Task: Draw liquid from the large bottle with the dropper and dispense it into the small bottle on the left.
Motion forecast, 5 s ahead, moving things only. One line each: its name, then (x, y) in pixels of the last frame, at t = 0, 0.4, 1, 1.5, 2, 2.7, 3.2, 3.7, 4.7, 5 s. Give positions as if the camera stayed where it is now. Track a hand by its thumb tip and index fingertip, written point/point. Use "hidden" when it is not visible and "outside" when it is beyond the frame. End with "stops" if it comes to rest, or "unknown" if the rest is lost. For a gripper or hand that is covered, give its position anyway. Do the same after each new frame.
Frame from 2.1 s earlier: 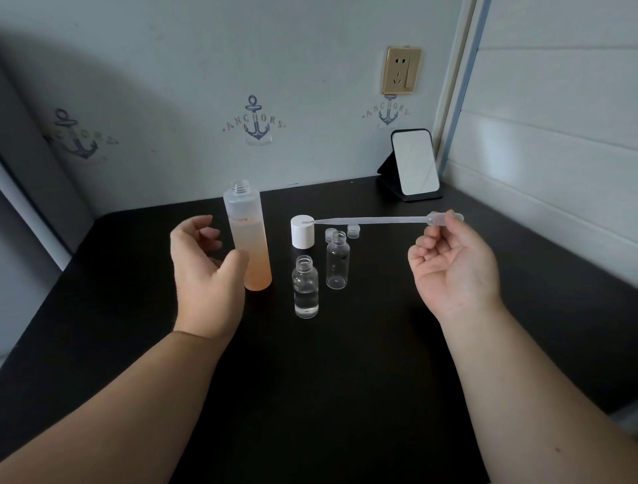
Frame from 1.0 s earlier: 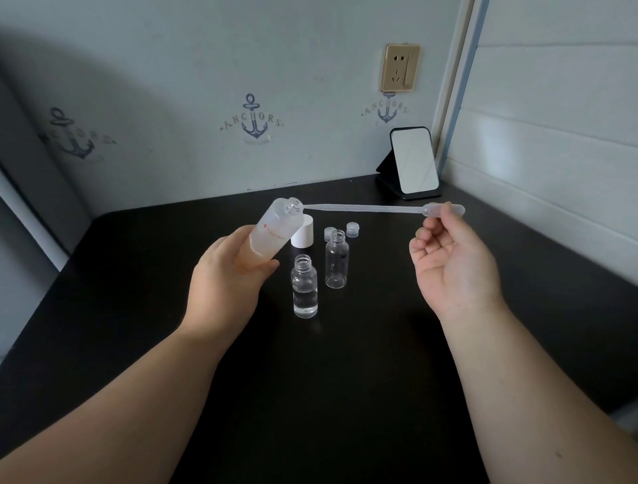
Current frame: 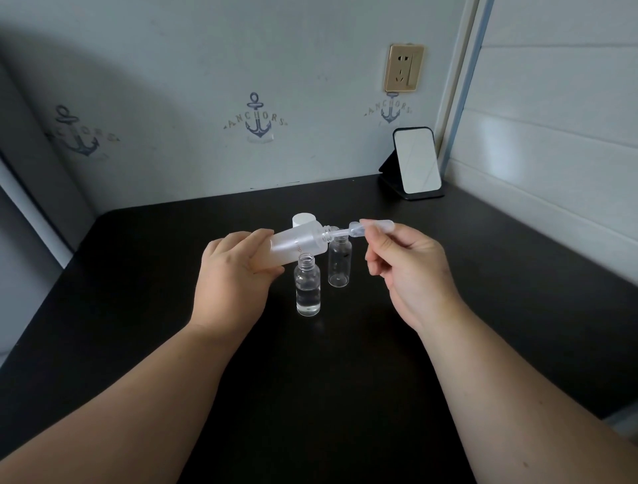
large frosted orange bottle: (284, 247) (281, 246) (261, 233) (248, 232) stops
plastic dropper: (326, 236) (354, 226) (389, 212) (388, 229) stops
left hand: (275, 270)/(268, 232) (271, 269)/(264, 230) (263, 254)/(255, 233) (266, 248)/(238, 228) (271, 246)/(239, 229) (299, 285)/(303, 254) (320, 305)/(317, 283) (309, 299)/(315, 281) (312, 300)/(316, 279) (319, 304)/(312, 279)
right hand: (371, 231)/(359, 223) (400, 218)/(387, 213) (445, 211)/(436, 215) (440, 214)/(438, 220) (439, 213)/(432, 218) (440, 211)/(433, 217) (444, 210)/(437, 214) (442, 210)/(440, 214) (441, 211)/(438, 217) (445, 212)/(446, 218)

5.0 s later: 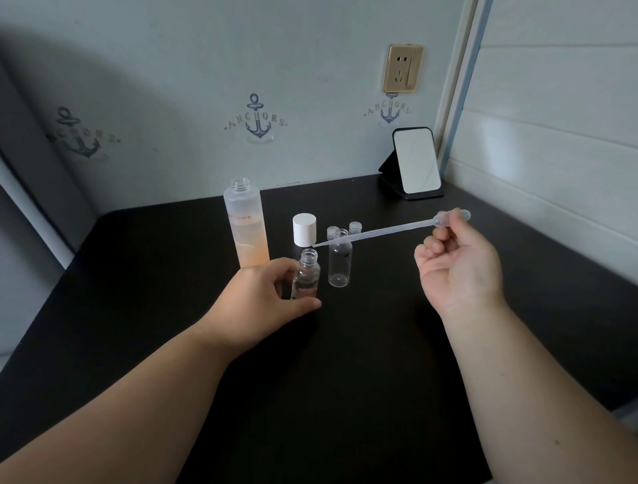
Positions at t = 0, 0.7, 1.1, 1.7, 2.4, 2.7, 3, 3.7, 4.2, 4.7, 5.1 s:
large frosted orange bottle: (247, 233) (247, 233) (248, 232) (266, 233) (267, 240) (276, 245) (281, 247) (280, 247) (264, 236) (249, 231) (245, 233)
plastic dropper: (391, 231) (388, 226) (372, 222) (375, 203) (380, 215) (367, 221) (340, 231) (343, 230) (385, 214) (385, 233) (384, 233)
left hand: (319, 303)/(312, 279) (242, 237)/(241, 236) (274, 249)/(246, 227) (278, 256)/(272, 225) (263, 263)/(260, 229) (268, 266)/(262, 227) (270, 269)/(268, 229) (271, 269)/(267, 229) (266, 257)/(257, 229) (270, 249)/(241, 228) (274, 250)/(238, 228)
right hand: (444, 211)/(445, 217) (442, 211)/(436, 216) (428, 210)/(420, 216) (434, 207)/(424, 209) (429, 210)/(428, 213) (412, 214)/(408, 215) (385, 223)/(377, 221) (387, 222)/(378, 217) (441, 211)/(435, 215) (434, 213)/(434, 220) (432, 214)/(431, 217)

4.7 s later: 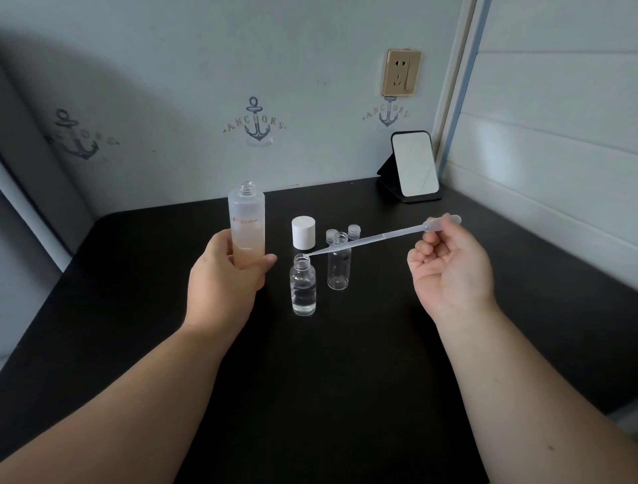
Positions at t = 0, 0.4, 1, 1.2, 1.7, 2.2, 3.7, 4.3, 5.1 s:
large frosted orange bottle: (248, 234) (244, 236) (244, 236) (244, 236) (244, 236) (244, 236) (244, 236) (263, 238) (273, 247)
plastic dropper: (384, 237) (383, 236) (383, 236) (383, 236) (386, 237) (385, 238) (383, 225) (375, 204) (379, 222)
left hand: (270, 252)/(241, 231) (273, 253)/(238, 231) (297, 277)/(295, 259) (320, 296)/(310, 275) (307, 299)/(309, 273) (307, 298)/(310, 276) (264, 250)/(229, 220) (277, 259)/(266, 230) (268, 269)/(261, 230)
right hand: (433, 217)/(433, 224) (430, 218)/(429, 221) (430, 217)/(429, 221) (432, 215)/(429, 221) (434, 215)/(434, 221) (430, 217)/(430, 222) (433, 217)/(430, 224) (434, 210)/(423, 212) (425, 215)/(420, 217)

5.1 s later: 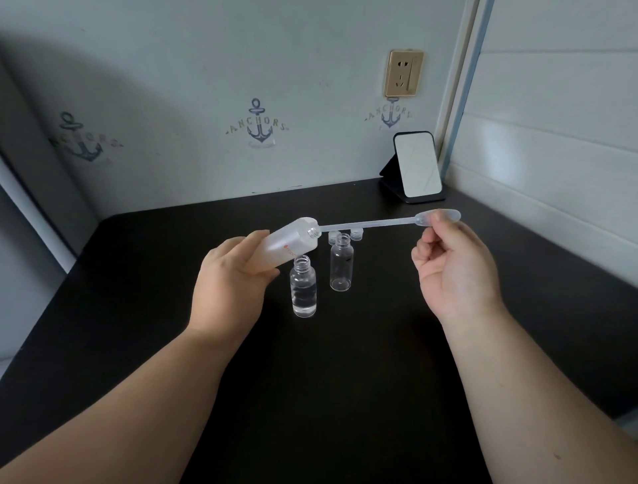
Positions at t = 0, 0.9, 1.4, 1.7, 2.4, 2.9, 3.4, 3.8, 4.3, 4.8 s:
large frosted orange bottle: (275, 248) (284, 251) (282, 249) (278, 247) (251, 234) stops
plastic dropper: (382, 223) (323, 241) (351, 232) (374, 224) (390, 232) stops
left hand: (270, 270)/(263, 231) (276, 272)/(271, 233) (275, 272)/(269, 231) (270, 271)/(262, 230) (268, 251)/(242, 225) (272, 251)/(238, 227) (289, 279)/(293, 259) (314, 307)/(307, 294) stops
right hand: (427, 216)/(423, 218) (366, 236)/(355, 230) (398, 224)/(385, 219) (421, 216)/(412, 218) (440, 217)/(439, 224) (435, 215)/(434, 223) stops

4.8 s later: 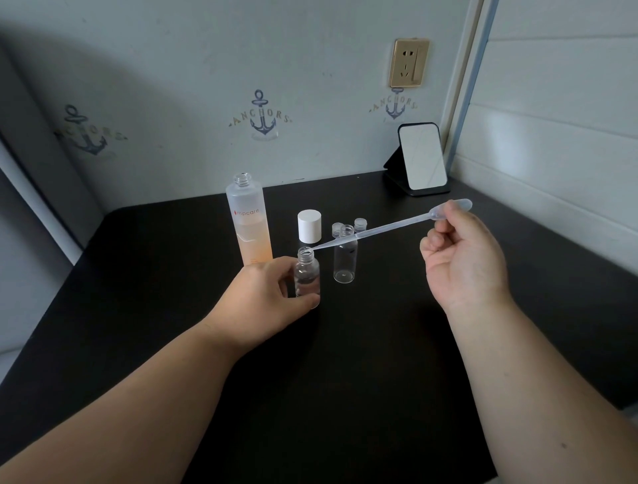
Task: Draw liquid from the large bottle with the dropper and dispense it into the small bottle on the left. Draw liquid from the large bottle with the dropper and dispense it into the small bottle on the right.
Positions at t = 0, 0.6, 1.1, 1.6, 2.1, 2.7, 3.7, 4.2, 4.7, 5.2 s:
plastic dropper: (392, 226) (391, 226) (390, 227) (389, 228) (389, 228) (390, 218) (386, 216) (392, 211) (390, 215) (377, 223)
small clear bottle: (307, 277) (308, 277) (308, 278) (309, 278) (308, 279) (307, 268) (314, 248) stops
small clear bottle: (345, 254) (345, 254) (345, 254) (345, 254) (345, 254) (345, 254) (345, 254) (345, 254) (345, 252) (320, 285)
left hand: (318, 297)/(309, 285) (318, 297)/(310, 288) (319, 298)/(312, 287) (318, 299)/(315, 285) (318, 298)/(315, 284) (317, 288)/(307, 269) (321, 266)/(310, 261) (356, 260)/(325, 250) (355, 261)/(335, 258) (335, 298)/(313, 289)
right hand: (439, 207)/(437, 211) (438, 207)/(438, 212) (437, 206)/(435, 211) (436, 207)/(432, 213) (435, 209)/(424, 219) (435, 212)/(428, 219) (435, 218)/(432, 224) (440, 219)/(439, 223) (436, 220)/(435, 223) (428, 213)/(428, 220)

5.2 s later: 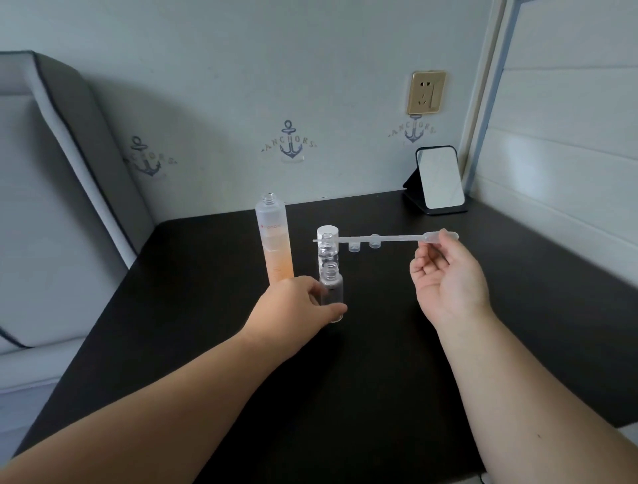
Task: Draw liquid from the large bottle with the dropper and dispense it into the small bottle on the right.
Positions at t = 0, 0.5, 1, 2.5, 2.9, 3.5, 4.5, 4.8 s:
large frosted orange bottle: (275, 242) (275, 242) (275, 240) (302, 259) (307, 262) (304, 260) (274, 250) (275, 249)
plastic dropper: (386, 239) (374, 235) (377, 242) (369, 243) (341, 257) (366, 244) (405, 250) (406, 250)
left hand: (345, 304)/(326, 296) (310, 315)/(307, 289) (292, 255)/(270, 237) (291, 282)/(289, 246) (295, 282)/(294, 247) (292, 282)/(290, 247) (290, 263)/(265, 242) (286, 258)/(262, 237)
right hand: (433, 231)/(431, 237) (421, 227)/(416, 232) (424, 234)/(421, 236) (410, 235)/(408, 233) (377, 247)/(375, 242) (410, 234)/(403, 233) (451, 233)/(454, 235) (452, 233)/(452, 237)

